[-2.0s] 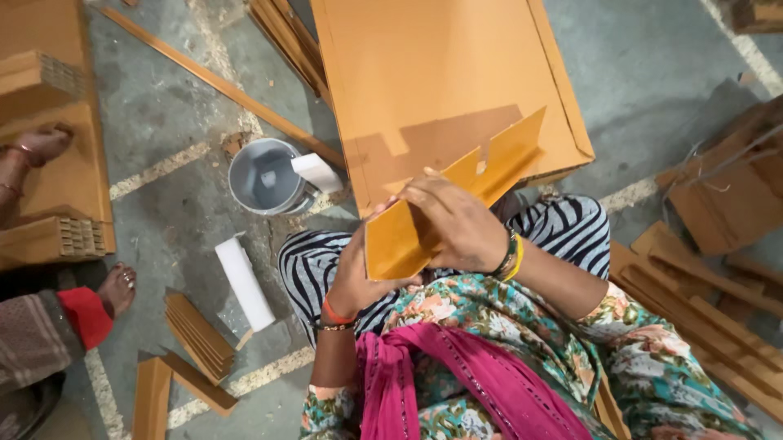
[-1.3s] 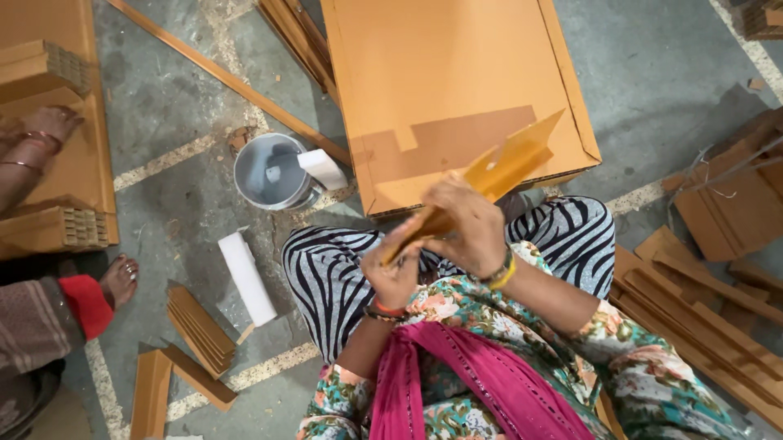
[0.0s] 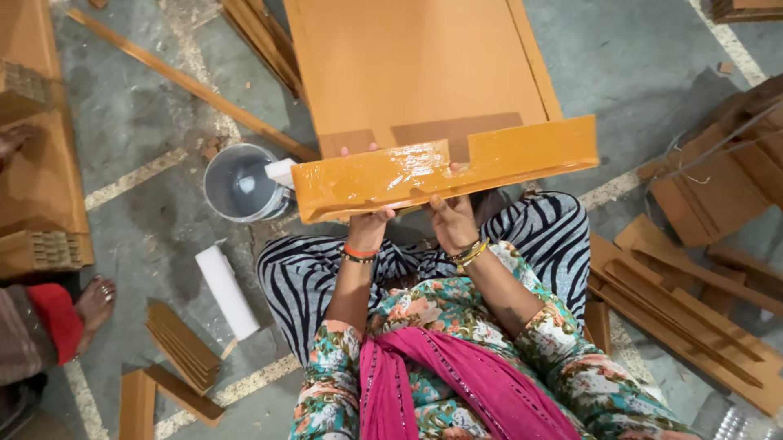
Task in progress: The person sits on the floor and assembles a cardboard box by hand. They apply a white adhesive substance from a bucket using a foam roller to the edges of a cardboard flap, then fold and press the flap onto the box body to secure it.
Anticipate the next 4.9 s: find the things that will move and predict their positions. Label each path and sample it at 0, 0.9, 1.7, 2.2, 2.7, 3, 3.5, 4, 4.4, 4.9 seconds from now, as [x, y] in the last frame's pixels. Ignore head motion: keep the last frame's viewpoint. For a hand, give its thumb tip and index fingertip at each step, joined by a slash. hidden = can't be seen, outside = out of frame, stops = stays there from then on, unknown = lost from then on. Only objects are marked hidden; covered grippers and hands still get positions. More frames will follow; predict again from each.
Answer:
notched folded cardboard edge strip: [450, 174] [435, 194] [420, 199] [419, 200] [413, 205] [404, 210] [403, 204] [473, 164] [533, 174] [571, 199]
left hand: [385, 199]/[376, 178] [400, 210]/[359, 190] [362, 232]/[317, 213] [425, 224]/[414, 197] [421, 207]/[422, 192] [417, 215]/[414, 198] [388, 216]/[384, 188] [513, 235]/[516, 172] [563, 211]/[613, 131] [580, 227]/[608, 153]
right hand: [435, 199]/[450, 168] [439, 200]/[443, 183] [467, 192]/[451, 169] [450, 216]/[439, 194] [436, 206]/[431, 204] [435, 212]/[429, 207] [559, 207]/[553, 135] [570, 213]/[626, 145] [582, 242]/[651, 148] [639, 283]/[660, 231]

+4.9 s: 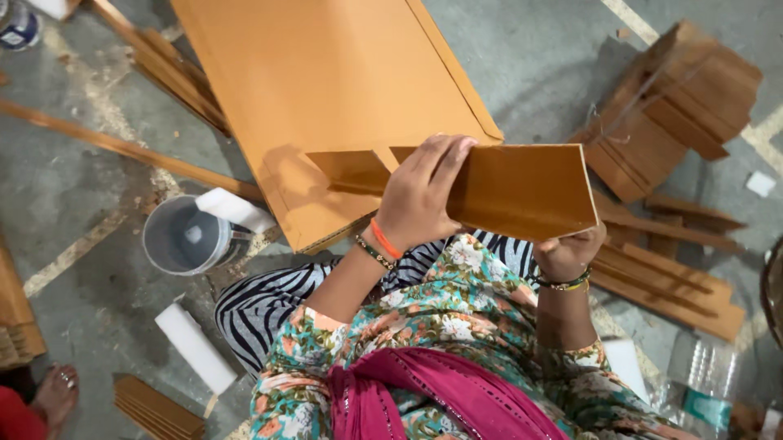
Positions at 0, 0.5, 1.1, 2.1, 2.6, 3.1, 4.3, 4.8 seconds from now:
notched folded cardboard edge strip: [462, 186] [455, 190] [469, 181] [461, 189] [458, 191] [461, 204] [443, 158] [411, 166]
left hand: [477, 209]/[473, 138] [467, 197]/[455, 168] [458, 215]/[468, 134] [464, 205]/[452, 153] [462, 190]/[452, 165] [454, 212]/[466, 171] [359, 204]/[354, 176] [362, 211]/[352, 187]
right hand: [541, 247]/[550, 195] [542, 211]/[553, 194] [474, 221]/[501, 180] [461, 209]/[465, 186] [458, 198]/[463, 182] [496, 246]/[498, 193] [535, 149]/[533, 157] [491, 97]/[495, 109]

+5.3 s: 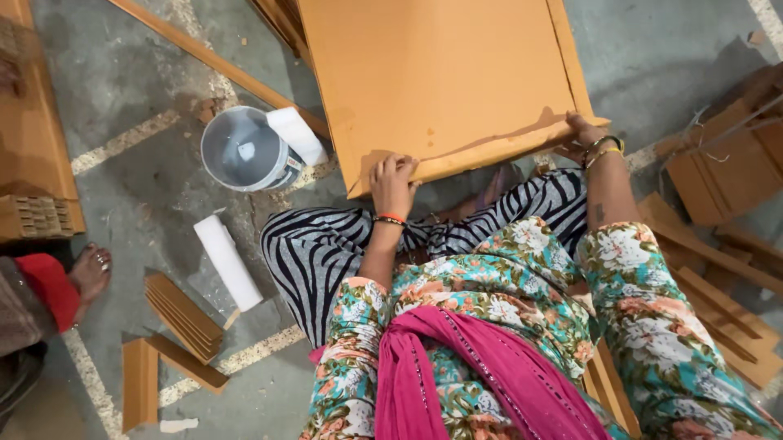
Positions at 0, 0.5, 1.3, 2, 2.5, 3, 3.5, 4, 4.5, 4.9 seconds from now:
notched folded cardboard edge strip: [480, 153] [473, 155] [464, 161] [467, 156] [469, 154] [477, 154] [473, 155] [468, 151] stops
left hand: [419, 183]/[415, 161] [419, 178]/[416, 157] [412, 176]/[410, 140] [412, 185]/[406, 139] [416, 181]/[410, 135] [410, 157]/[414, 135] [410, 150]/[415, 129] [425, 173]/[411, 131] [429, 164]/[408, 131] [432, 163]/[407, 132]
right hand: [566, 110]/[563, 119] [563, 116]/[567, 121] [565, 122]/[578, 124] [572, 114]/[584, 114] [513, 108]/[525, 85] [436, 141]/[444, 113] [434, 133]/[437, 108] [583, 114]/[597, 104] [577, 125]/[589, 117] [579, 129]/[589, 121]

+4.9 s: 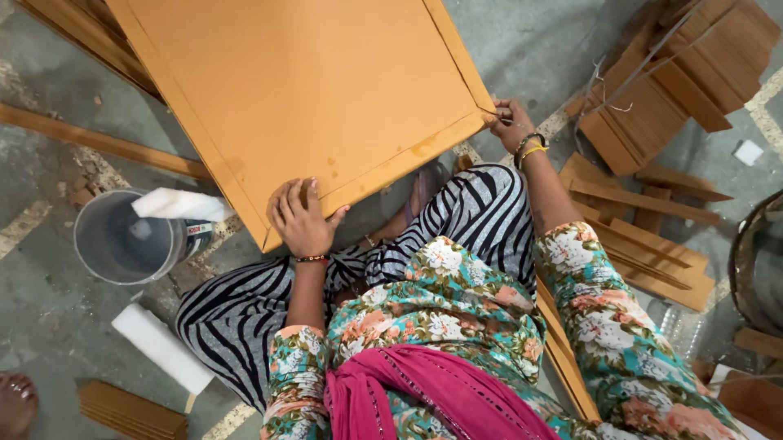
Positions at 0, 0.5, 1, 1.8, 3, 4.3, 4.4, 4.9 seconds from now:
left hand: [348, 204]/[311, 182] [350, 207]/[312, 183] [369, 198]/[342, 151] [370, 202]/[342, 156] [376, 188]/[339, 149] [351, 201]/[332, 184] [353, 203]/[335, 179] [305, 181]/[283, 165]
right hand: [486, 118]/[493, 107] [487, 119]/[497, 99] [461, 125]/[453, 97] [422, 117]/[405, 99] [348, 164]/[338, 137] [381, 122]/[381, 100] [379, 127]/[380, 100] [387, 120]/[380, 94]

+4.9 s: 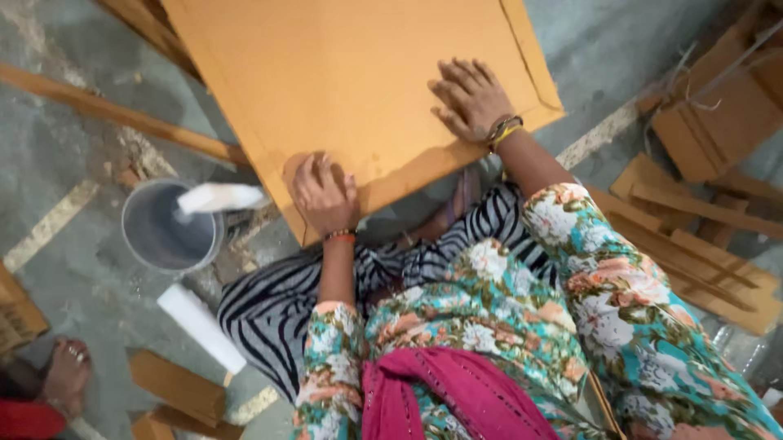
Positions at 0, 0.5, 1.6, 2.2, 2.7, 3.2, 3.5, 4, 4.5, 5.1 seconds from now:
left hand: [349, 174]/[328, 157] [344, 172]/[332, 157] [339, 171]/[318, 159] [310, 199]/[298, 190] [262, 219]/[285, 197] [265, 216]/[286, 199] [266, 213]/[279, 200] [378, 164]/[340, 142] [383, 151]/[360, 127] [356, 162]/[344, 133]
right hand: [438, 111]/[433, 83] [448, 106]/[441, 88] [482, 81]/[474, 60] [577, 38]/[577, 31] [557, 57]/[523, 71] [554, 58]/[517, 70] [534, 59]/[527, 76] [379, 151]/[369, 117] [379, 118]/[375, 83] [430, 101]/[436, 65]

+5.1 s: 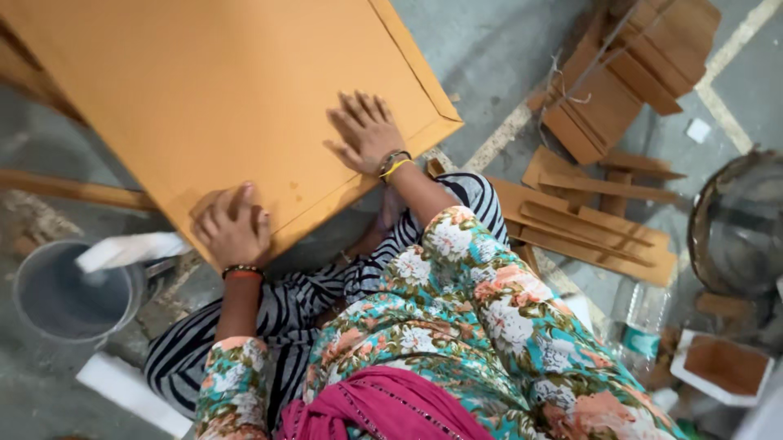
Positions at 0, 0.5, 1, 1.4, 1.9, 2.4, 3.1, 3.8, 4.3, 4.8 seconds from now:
left hand: [267, 212]/[249, 185] [270, 202]/[249, 186] [260, 205]/[238, 185] [282, 206]/[243, 192] [286, 200]/[250, 188] [238, 254]/[214, 233] [236, 251]/[210, 236] [258, 260]/[222, 241] [254, 256]/[240, 239] [245, 268]/[216, 249]
right hand: [336, 143]/[337, 108] [344, 130]/[337, 106] [343, 134]/[339, 107] [276, 205]/[271, 162] [279, 192]/[269, 166] [361, 156]/[351, 132] [356, 154]/[343, 136] [245, 258]/[221, 225] [251, 256]/[222, 224] [316, 214]/[295, 195]

